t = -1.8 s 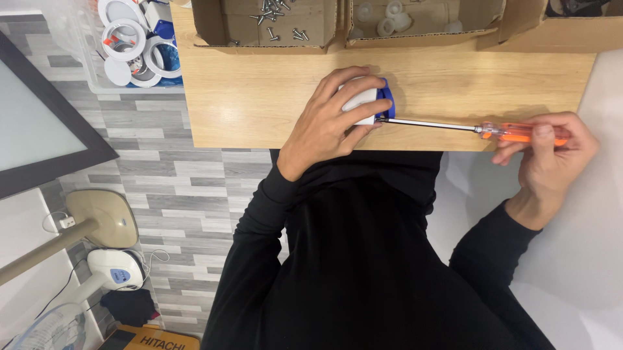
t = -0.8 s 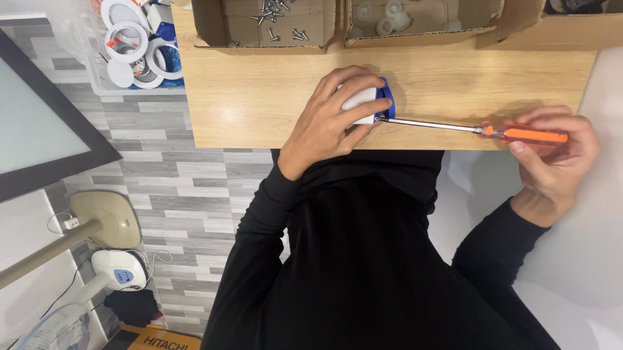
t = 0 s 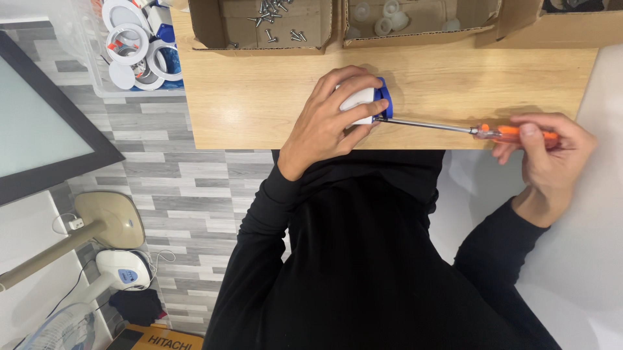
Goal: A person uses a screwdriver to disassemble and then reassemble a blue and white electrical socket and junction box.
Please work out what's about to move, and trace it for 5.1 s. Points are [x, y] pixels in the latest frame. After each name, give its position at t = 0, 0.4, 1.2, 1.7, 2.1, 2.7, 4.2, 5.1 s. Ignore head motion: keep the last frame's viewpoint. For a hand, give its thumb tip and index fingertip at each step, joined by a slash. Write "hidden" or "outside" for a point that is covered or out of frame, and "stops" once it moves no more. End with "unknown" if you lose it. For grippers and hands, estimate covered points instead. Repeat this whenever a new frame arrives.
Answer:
left hand: [374, 117]/[385, 104] [373, 117]/[384, 104] [376, 119]/[383, 106] [375, 118]/[384, 105] [376, 119]/[384, 106] [376, 119]/[383, 105] [376, 121]/[384, 107] [380, 115]/[373, 120]
right hand: [522, 123]/[513, 120] [506, 145]/[519, 121] [505, 140]/[531, 116] [514, 135]/[524, 127] [515, 125]/[514, 124] [542, 116]/[511, 125] [509, 147]/[527, 142] [518, 149]/[537, 148]

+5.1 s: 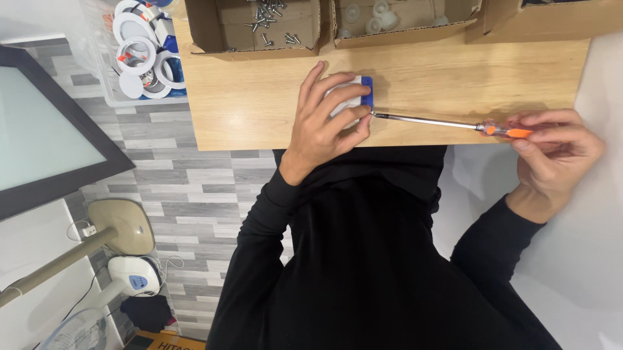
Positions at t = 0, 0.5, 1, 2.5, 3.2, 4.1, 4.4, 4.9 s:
orange-handled screwdriver: [478, 127] [477, 104] [464, 97] [429, 90] stops
blue socket with flip lid: [367, 94] [372, 102] [370, 105] [380, 161] [376, 163] [301, 144] [303, 144] [285, 122]
white junction box: [344, 99] [347, 101] [354, 100] [364, 118] stops
small silver screw: [371, 114] [298, 19] stops
left hand: [371, 109]/[365, 114] [296, 49]/[283, 54] [378, 125]/[383, 86] [370, 193]/[370, 152] [378, 194]/[374, 158] [275, 154]/[298, 125] [275, 149]/[301, 123] [254, 122]/[285, 95]
right hand: [512, 140]/[532, 138] [506, 115]/[523, 117] [480, 106]/[496, 100] [428, 149]/[435, 136] [399, 145]/[400, 147] outside [479, 78]/[490, 77] [426, 94]/[427, 88]

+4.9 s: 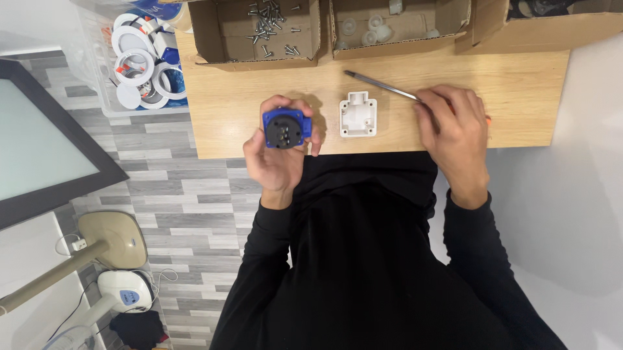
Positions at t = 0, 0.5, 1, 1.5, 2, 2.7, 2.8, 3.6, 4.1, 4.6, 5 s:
orange-handled screwdriver: [420, 98] [419, 149] [383, 158] [392, 156] [406, 140] [403, 165] [401, 161] [393, 150] [383, 173] [388, 163] [385, 156]
blue socket with flip lid: [285, 128] [306, 103] [355, 78] [365, 92] [360, 94] [352, 102] [350, 102] [355, 102] [359, 111] [344, 104] [349, 103]
left hand: [255, 128]/[285, 103] [280, 103]/[311, 71] [324, 63]/[363, 43] [338, 80]/[373, 58] [343, 89]/[368, 59] [326, 88]/[360, 72] [324, 89]/[357, 71] [335, 96]/[361, 71] [330, 98]/[365, 82] [313, 92]/[348, 73] [328, 99]/[353, 76]
right hand: [419, 102]/[420, 96] [425, 160]/[421, 137] [383, 169]/[383, 142] [393, 164]/[393, 138] [413, 144]/[404, 134] [407, 176]/[407, 150] [406, 170]/[407, 146] [398, 157]/[392, 143] [390, 182]/[383, 156] [392, 172]/[387, 150] [389, 167]/[385, 147]

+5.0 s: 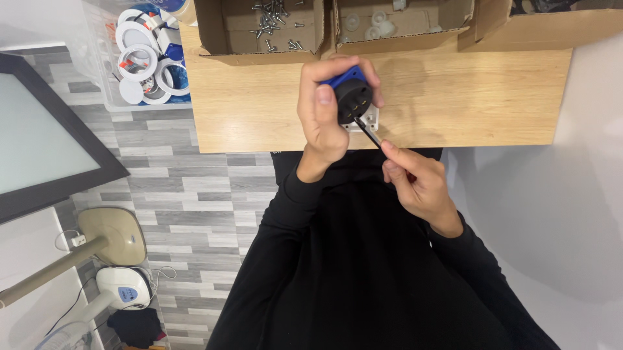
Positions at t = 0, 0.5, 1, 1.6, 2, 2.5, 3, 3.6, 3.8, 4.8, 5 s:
orange-handled screwdriver: [386, 152] [393, 143] [379, 164] [448, 95] [444, 81] [459, 80] [439, 120] stops
blue socket with flip lid: [349, 94] [348, 93] [344, 96] [267, 107] [269, 126] [175, 91] hidden outside outside outside [407, 3]
left hand: [328, 89]/[353, 67] [332, 92]/[350, 65] [324, 97]/[343, 70] [248, 120]/[259, 73] [264, 152]/[263, 97] [179, 142]/[132, 19] unknown
right hand: [389, 163]/[385, 142] [406, 143]/[388, 138] [388, 173]/[376, 146] [464, 109]/[441, 87] [456, 81]/[425, 76] [445, 75]/[442, 72] [573, 109]/[582, 80] outside outside outside unknown

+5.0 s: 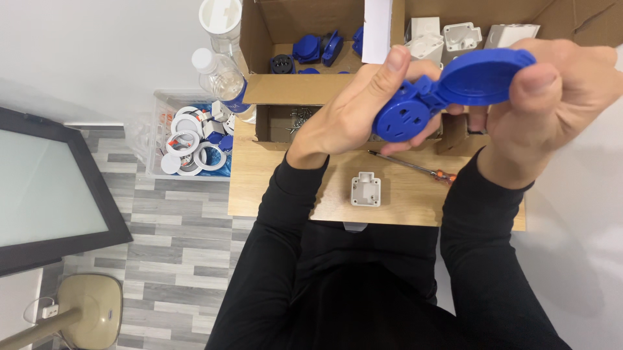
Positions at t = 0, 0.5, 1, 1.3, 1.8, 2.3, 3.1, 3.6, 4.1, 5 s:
blue socket with flip lid: [409, 109] [404, 107] [399, 106] [404, 111] [401, 106] [397, 92] [390, 82] [402, 78] stops
left hand: [401, 52]/[454, 115] [398, 47]/[447, 113] [392, 47]/[446, 104] [388, 58]/[446, 96] [384, 79]/[446, 66] [385, 85]/[436, 40] [422, 109]/[411, 41] [400, 137]/[405, 22] [389, 106]/[384, 37] [394, 118]/[388, 30]
right hand: [539, 72]/[482, 95] [531, 64]/[488, 110] [493, 120]/[461, 83] [416, 167]/[443, 90] [375, 123]/[430, 93] [377, 116]/[424, 84] [422, 90]/[440, 50] [440, 73]/[455, 68] [442, 105]/[450, 60] [442, 92]/[454, 66]

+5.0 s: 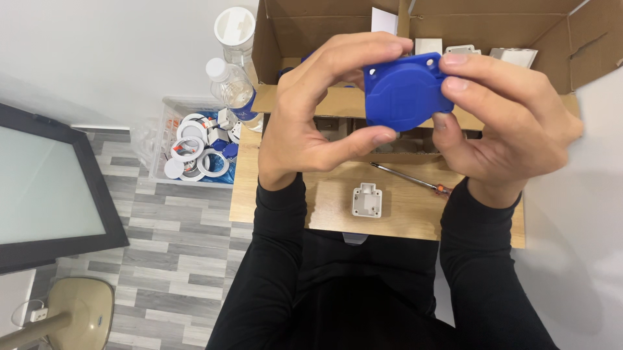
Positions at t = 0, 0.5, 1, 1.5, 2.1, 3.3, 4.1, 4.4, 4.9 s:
blue socket with flip lid: [406, 92] [404, 93] [409, 100] [403, 92] [401, 93] [363, 50] [347, 70] hidden hidden
white junction box: [367, 201] [367, 201] [367, 201] [367, 201] [367, 201] [367, 201] [354, 173] [350, 162] [434, 97]
left hand: [398, 131]/[394, 51] [388, 112]/[391, 52] [394, 136]/[395, 55] [399, 146]/[398, 53] [398, 150]/[395, 51] [384, 74]/[370, 3] [352, 33]/[338, 3] [368, 37]/[358, 6] [417, 134]/[425, 43]
right hand: [443, 109]/[454, 85] [442, 99]/[449, 89] [460, 98]/[450, 88] [415, 132]/[448, 76] [407, 130]/[445, 72] [377, 132]/[392, 67] [357, 198]/[345, 188] [358, 189]/[343, 155] [403, 131]/[466, 73]

